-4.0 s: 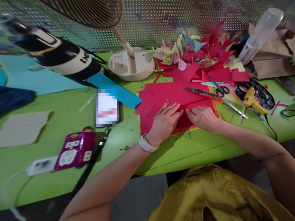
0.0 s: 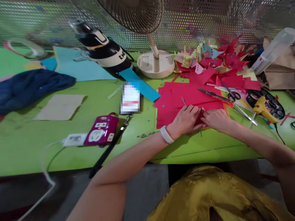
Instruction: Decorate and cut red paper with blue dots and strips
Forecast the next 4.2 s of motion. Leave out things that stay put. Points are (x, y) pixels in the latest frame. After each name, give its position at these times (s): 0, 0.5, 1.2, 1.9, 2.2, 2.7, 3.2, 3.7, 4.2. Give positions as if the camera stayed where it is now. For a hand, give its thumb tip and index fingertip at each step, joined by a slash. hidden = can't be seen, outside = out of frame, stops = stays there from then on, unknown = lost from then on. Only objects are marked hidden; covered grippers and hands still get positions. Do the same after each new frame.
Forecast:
crossed red paper strips: (201, 110) (203, 110) (199, 109) (197, 110) (197, 109) (195, 108) (197, 108) (197, 109) (194, 109)
left hand: (206, 126)/(201, 109) (207, 125)/(201, 109) (206, 127)/(196, 116) (201, 128)/(193, 117) (200, 126)/(193, 117) (196, 116)/(185, 117) (203, 111)/(191, 116) (203, 113)/(189, 117) (197, 116)/(185, 121)
right hand: (202, 118)/(203, 110) (208, 119)/(210, 107) (201, 107)/(203, 109) (199, 110)/(202, 111) stops

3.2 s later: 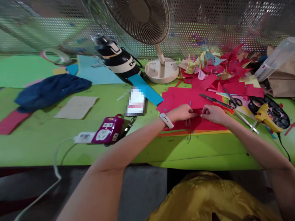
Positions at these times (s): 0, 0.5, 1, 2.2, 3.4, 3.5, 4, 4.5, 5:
crossed red paper strips: (198, 113) (197, 114) (195, 114) (201, 105) (198, 115) (197, 116) (197, 117) (198, 116) (200, 116)
left hand: (203, 116)/(191, 121) (203, 119)/(190, 122) (197, 121)/(185, 125) (198, 107)/(196, 106) (200, 116)/(197, 118) (198, 113)/(197, 117) (200, 115)/(198, 118) (202, 114)/(200, 117) (203, 117)/(202, 118)
right hand: (201, 115)/(203, 115) (202, 116)/(203, 115) (201, 115)/(202, 115) (204, 102)/(207, 106) (206, 118)/(200, 116) (205, 119)/(200, 118) (206, 118)/(201, 117) (199, 119)/(206, 117) (199, 121)/(202, 116)

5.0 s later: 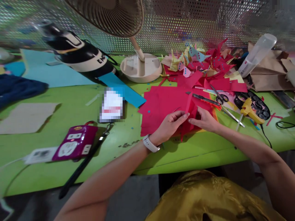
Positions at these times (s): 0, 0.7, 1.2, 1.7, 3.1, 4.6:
left hand: (190, 116)/(189, 117) (185, 111)/(185, 112) (186, 113)/(185, 109) (186, 124)/(188, 118) (189, 127)/(188, 118) (189, 127)/(187, 118)
right hand: (187, 120)/(190, 115) (193, 113)/(190, 105) (193, 113)/(188, 115) (193, 114)/(191, 115) (192, 112)/(192, 113) (193, 113)/(190, 111)

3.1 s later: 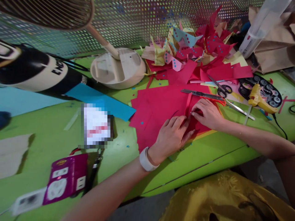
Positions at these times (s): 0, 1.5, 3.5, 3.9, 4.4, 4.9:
left hand: (193, 131)/(190, 119) (193, 130)/(189, 120) (184, 111)/(181, 100) (184, 119)/(184, 105) (186, 122)/(189, 117) (191, 130)/(189, 125)
right hand: (193, 112)/(193, 113) (194, 112)/(190, 110) (196, 111)/(189, 110) (192, 109)/(194, 111) (195, 118)/(195, 117) (192, 118)/(195, 117)

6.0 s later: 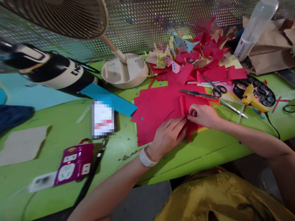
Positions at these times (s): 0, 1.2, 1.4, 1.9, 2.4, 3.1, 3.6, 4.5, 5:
right hand: (190, 118)/(190, 115) (191, 112)/(189, 108) (190, 110)/(185, 107) (189, 110)/(184, 106) (185, 112)/(183, 101) (189, 116)/(192, 113) (189, 117)/(191, 115) (191, 120)/(191, 121) (189, 114)/(191, 115)

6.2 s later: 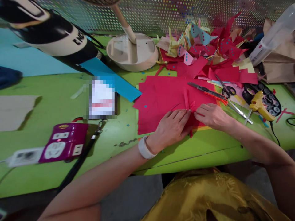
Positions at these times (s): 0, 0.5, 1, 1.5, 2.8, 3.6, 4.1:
left hand: (190, 126)/(191, 112) (191, 126)/(191, 114) (192, 126)/(192, 113) (192, 125)/(193, 112) (192, 124)/(193, 113) (191, 111)/(187, 109) (191, 111)/(188, 109)
right hand: (197, 115)/(197, 117) (199, 115)/(198, 116) (197, 114)/(197, 113) (197, 115)/(200, 115) (195, 113)/(202, 115) (194, 115)/(202, 116) (195, 115)/(203, 118)

